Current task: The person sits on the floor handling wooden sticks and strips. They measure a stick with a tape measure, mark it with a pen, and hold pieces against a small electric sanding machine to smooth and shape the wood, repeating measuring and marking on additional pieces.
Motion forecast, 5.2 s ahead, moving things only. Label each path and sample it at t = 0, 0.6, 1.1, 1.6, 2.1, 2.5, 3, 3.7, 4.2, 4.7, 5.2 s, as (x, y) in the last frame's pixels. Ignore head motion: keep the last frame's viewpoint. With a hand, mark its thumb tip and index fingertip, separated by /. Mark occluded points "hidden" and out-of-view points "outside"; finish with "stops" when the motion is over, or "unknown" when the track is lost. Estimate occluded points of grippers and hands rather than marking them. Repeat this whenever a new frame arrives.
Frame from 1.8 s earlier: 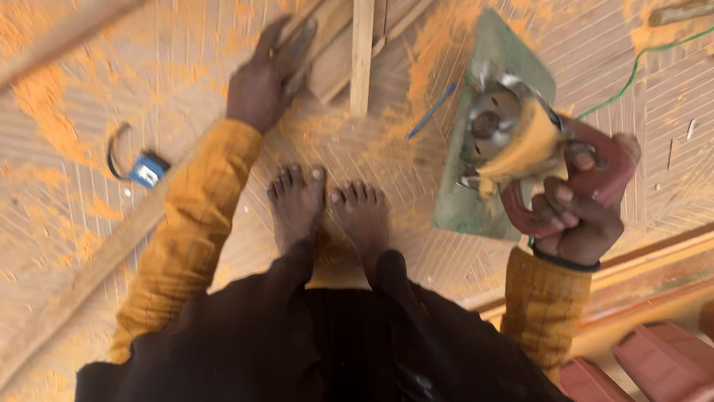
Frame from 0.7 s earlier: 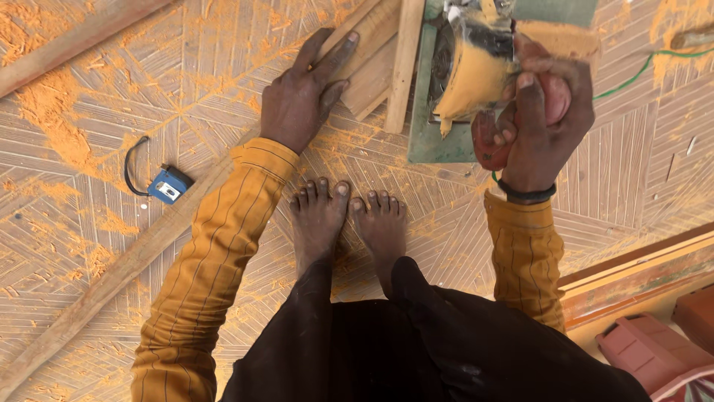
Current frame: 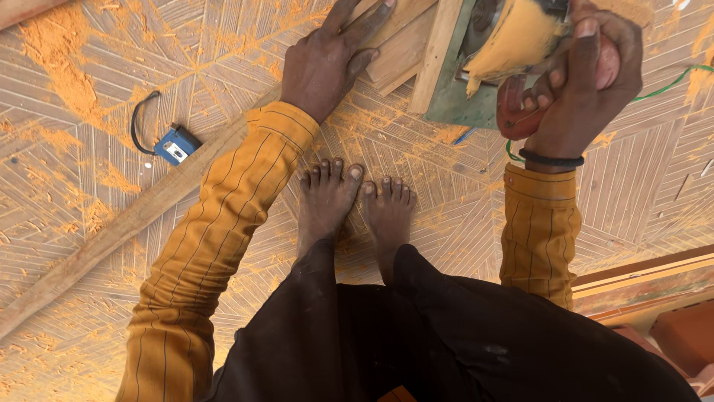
circular saw with green base plate: (519, 50) (527, 36) (529, 28) (533, 17) (527, 8) outside (604, 200) (592, 215) (557, 202) (578, 208) (578, 208)
short reddish wooden strip: hidden hidden hidden hidden hidden hidden hidden outside (505, 11) (482, 49) (482, 49)
long wooden molding strip: (184, 179) (195, 167) (195, 165) (198, 159) (200, 162) (178, 229) (247, 251) stops
left hand: (374, 54)/(387, 1) (374, 53)/(389, 0) (373, 52)/outside (371, 53)/outside (370, 54)/outside (344, 80)/(359, 31) (291, 99)/(290, 64) outside (433, 94)/(436, 84) (402, 124)/(398, 118) (320, 106)/(319, 94)
right hand: (593, 26)/(584, 30) outside outside outside outside outside (360, 182)/(362, 172) (355, 192)/(361, 179) (451, 209)/(447, 203) (462, 170)/(445, 170) (450, 111)/(450, 100)

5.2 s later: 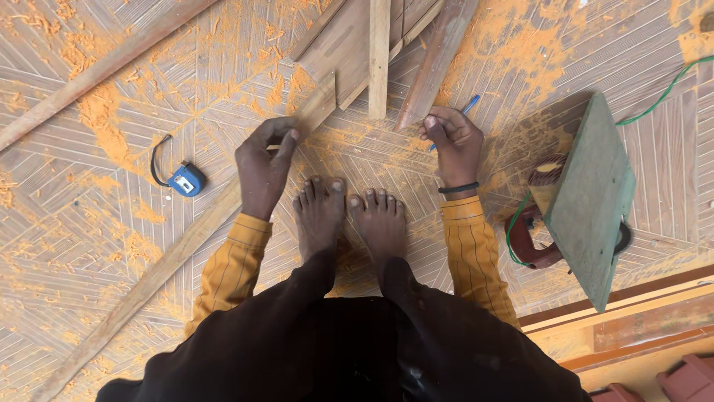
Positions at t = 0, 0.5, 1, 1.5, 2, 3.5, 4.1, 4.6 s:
short reddish wooden strip: (437, 61) (439, 55) (457, 65) (239, 98) (257, 172) (262, 171) stops
left hand: (295, 131)/(294, 121) (297, 157)/(277, 114) (301, 132)/(286, 101) (231, 182)/(199, 150) (242, 223)/(217, 187) (340, 202)/(343, 182) stops
right hand: (429, 121)/(429, 112) (451, 68)/(433, 68) (398, 117)/(420, 102) (335, 142)/(331, 115) (359, 100)/(352, 77) (352, 105)/(352, 76) (342, 113)/(355, 84) (337, 111)/(355, 89)

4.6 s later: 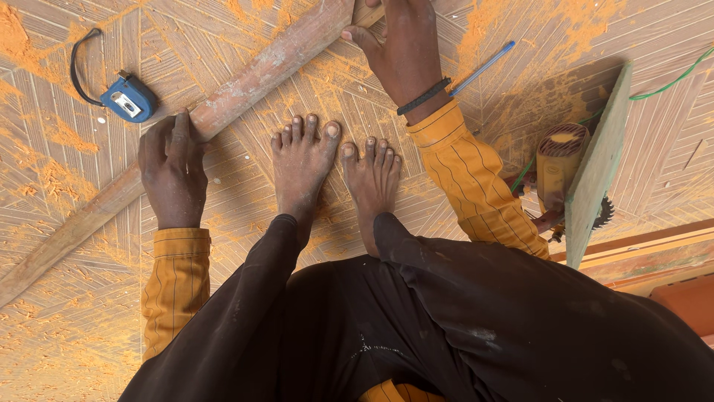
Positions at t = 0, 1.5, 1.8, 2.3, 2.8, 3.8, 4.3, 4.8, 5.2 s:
blue pen: (482, 68) (34, 171) (87, 180) (106, 184) (37, 197) (417, 77) (389, 98) (380, 100) (377, 113)
short reddish wooden strip: (236, 97) (196, 93) (231, 58) (226, 67) (223, 67) (231, 233) (226, 228) stops
long wooden molding strip: (78, 229) (78, 229) (78, 229) (78, 229) (78, 229) (78, 229) (148, 176) (165, 152) (226, 115)
left hand: (324, 144)/(329, 124) (238, 90)/(222, 68) (238, 73)/(228, 61) (234, 80)/(217, 64) (245, 74)/(228, 54) (237, 254)/(216, 240) (135, 194)/(117, 171) (295, 134)/(292, 113) (276, 117)/(265, 93)
right hand: (341, 31)/(372, 3) (63, 185)/(65, 173) (98, 185)/(92, 164) (117, 194)/(109, 175) (10, 203)/(18, 187) (414, 94)/(435, 90) (401, 105)/(425, 103) (379, 123)/(392, 117) (382, 133)/(387, 114)

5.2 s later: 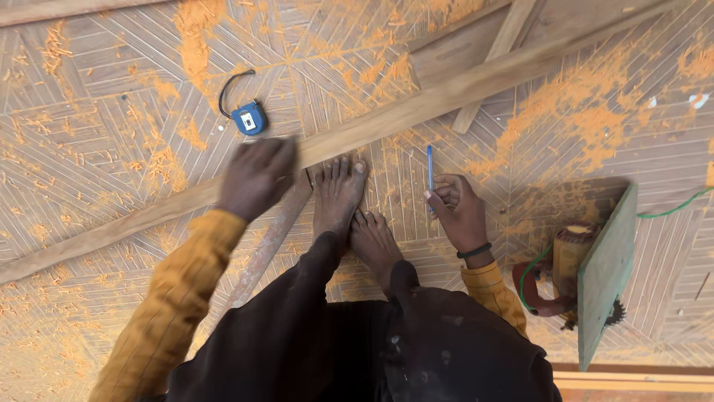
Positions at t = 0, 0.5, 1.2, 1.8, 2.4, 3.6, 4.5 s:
blue pen: (430, 179) (509, 166) (428, 116) (431, 110) (432, 107) (436, 106) (438, 102)
long wooden molding strip: (312, 151) (308, 146) (276, 141) (279, 138) (285, 139) (271, 135) (241, 153)
left hand: (347, 163)/(344, 144) (348, 149)/(329, 116) (330, 160)/(328, 128) (334, 160)/(329, 128) (335, 158)/(330, 131) (326, 152)/(330, 127) (331, 144)/(334, 129)
right hand: (430, 195)/(437, 182) (471, 161)/(482, 157) (396, 127)/(396, 120) (399, 127)/(400, 120) (401, 125)/(402, 120) (397, 113)/(400, 106) (407, 112)/(401, 114)

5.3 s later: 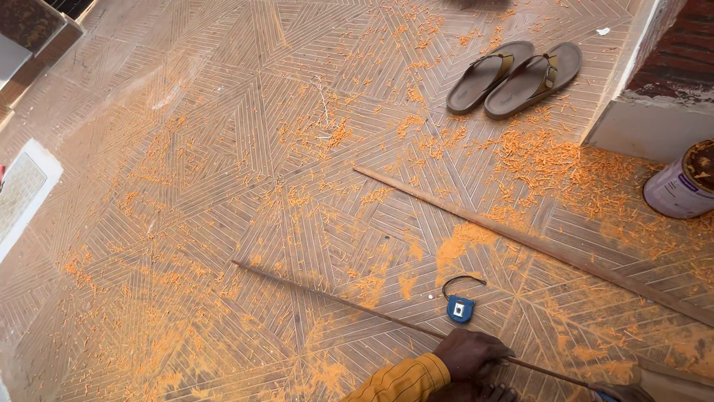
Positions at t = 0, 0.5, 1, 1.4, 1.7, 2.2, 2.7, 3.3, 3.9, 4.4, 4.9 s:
blue pen: (602, 394) outside outside outside outside outside outside stops
long wooden molding strip: (474, 348) (494, 364) (511, 380) (510, 364) (509, 352) (514, 353) (492, 360) (439, 360) (579, 386) (663, 395) (676, 398)
left hand: (494, 364)/(507, 355) outside/(526, 395) outside outside outside outside outside outside outside/(605, 385) outside outside
right hand: (595, 380)/(591, 369) outside outside outside outside outside outside outside outside outside outside

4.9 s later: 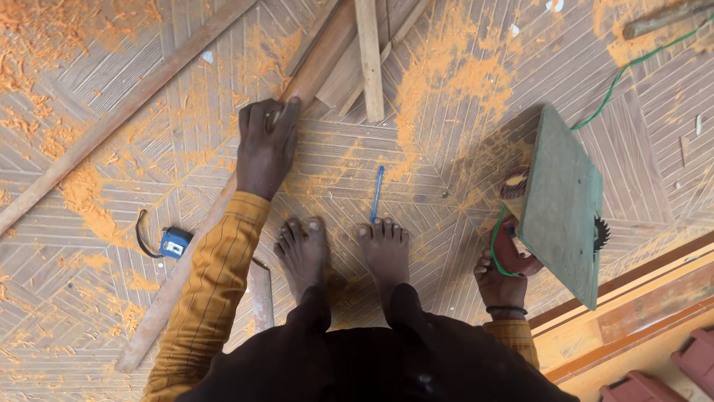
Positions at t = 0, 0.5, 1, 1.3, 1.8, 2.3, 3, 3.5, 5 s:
blue pen: (377, 194) (377, 194) (377, 194) (377, 194) (377, 194) (387, 192) (406, 173) (385, 169) (391, 165)
long wooden molding strip: (288, 106) (298, 90) (291, 102) (276, 131) (277, 130) (262, 153) (250, 177) (225, 225) (243, 240)
left hand: (297, 123)/(299, 91) (308, 103)/(311, 74) (302, 119)/(303, 91) (283, 156)/(279, 130) (284, 151)/(267, 116) (275, 168)/(256, 135) (272, 180)/(249, 160) (214, 262)/(195, 249) (211, 308)/(196, 280)
right hand: (365, 232)/(368, 228) (363, 239)/(364, 237) (361, 240)/(363, 239) (363, 236)/(367, 238) (396, 198)/(397, 197) (383, 197)/(391, 193) (408, 173)/(408, 177) (390, 170)/(388, 171) (401, 162)/(398, 166)

